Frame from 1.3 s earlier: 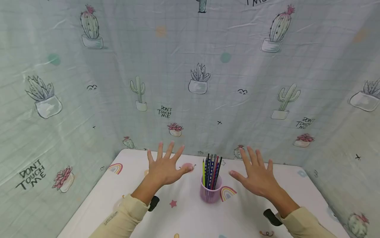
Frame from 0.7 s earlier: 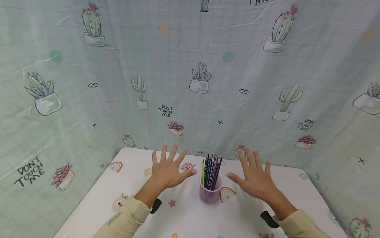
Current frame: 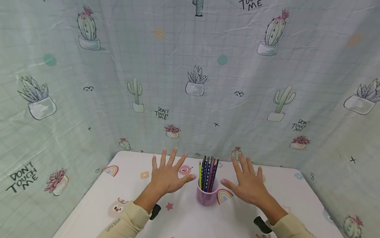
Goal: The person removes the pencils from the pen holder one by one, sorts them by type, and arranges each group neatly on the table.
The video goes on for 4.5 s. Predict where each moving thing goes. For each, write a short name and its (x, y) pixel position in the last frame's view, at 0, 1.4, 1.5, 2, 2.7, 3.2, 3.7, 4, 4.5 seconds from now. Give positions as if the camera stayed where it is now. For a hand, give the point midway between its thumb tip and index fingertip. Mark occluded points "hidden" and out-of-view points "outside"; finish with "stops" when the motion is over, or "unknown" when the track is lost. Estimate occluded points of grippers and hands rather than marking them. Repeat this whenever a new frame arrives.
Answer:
right hand: (227, 168) (218, 183) unknown

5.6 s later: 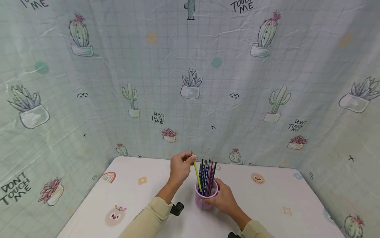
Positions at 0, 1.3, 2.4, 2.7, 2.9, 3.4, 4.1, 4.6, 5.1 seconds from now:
neon yellow-green pencil: (197, 174) (172, 170) (159, 181) (156, 185) (153, 187) (147, 193) (142, 201) (139, 205) (137, 209)
left hand: (194, 156) (172, 151) (161, 160) (158, 164) (156, 167) (151, 174) (146, 182) (144, 186) (143, 192)

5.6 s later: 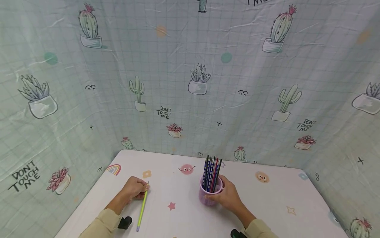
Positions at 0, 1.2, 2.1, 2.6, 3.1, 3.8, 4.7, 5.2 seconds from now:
left hand: (147, 189) (145, 193) (164, 183) (186, 180) (201, 181) (212, 185) stops
right hand: (209, 187) (209, 187) (209, 187) (209, 186) (208, 186) (210, 186) (212, 185) (219, 168)

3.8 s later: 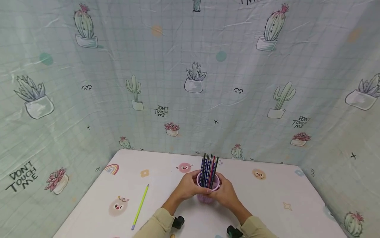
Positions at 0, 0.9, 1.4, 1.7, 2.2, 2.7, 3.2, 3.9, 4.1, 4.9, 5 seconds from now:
black and silver pencil: (213, 177) (213, 177) (213, 177) (213, 176) (216, 172) (224, 162) (234, 165) (242, 179) (243, 186) (246, 203) (246, 205)
right hand: (207, 183) (209, 182) (215, 166) (215, 164) (218, 160) (228, 149) (237, 148) (238, 163) (238, 168) (240, 184) (240, 186)

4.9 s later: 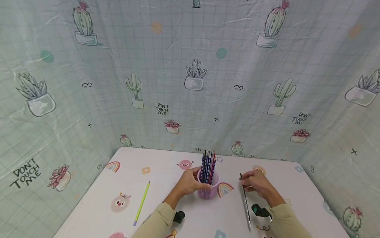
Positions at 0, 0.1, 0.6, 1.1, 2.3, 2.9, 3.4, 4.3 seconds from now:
black and silver pencil: (245, 200) (246, 202) (246, 208) (247, 210) (240, 188) stops
left hand: (208, 179) (208, 179) (209, 179) (209, 178) (209, 179) (209, 178) (209, 179) (202, 161)
right hand: (240, 181) (240, 183) (241, 189) (241, 192) (229, 183) (212, 182) (206, 182) (206, 183)

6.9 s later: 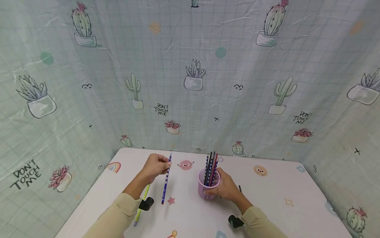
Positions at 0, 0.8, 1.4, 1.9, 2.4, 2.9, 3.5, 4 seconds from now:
blue patterned pencil: (167, 179) (154, 190) (149, 195) (146, 200) (145, 202) (143, 204) (143, 205) hidden
left hand: (169, 165) (156, 175) (152, 180) (149, 185) (148, 188) (146, 190) (153, 182) (171, 176)

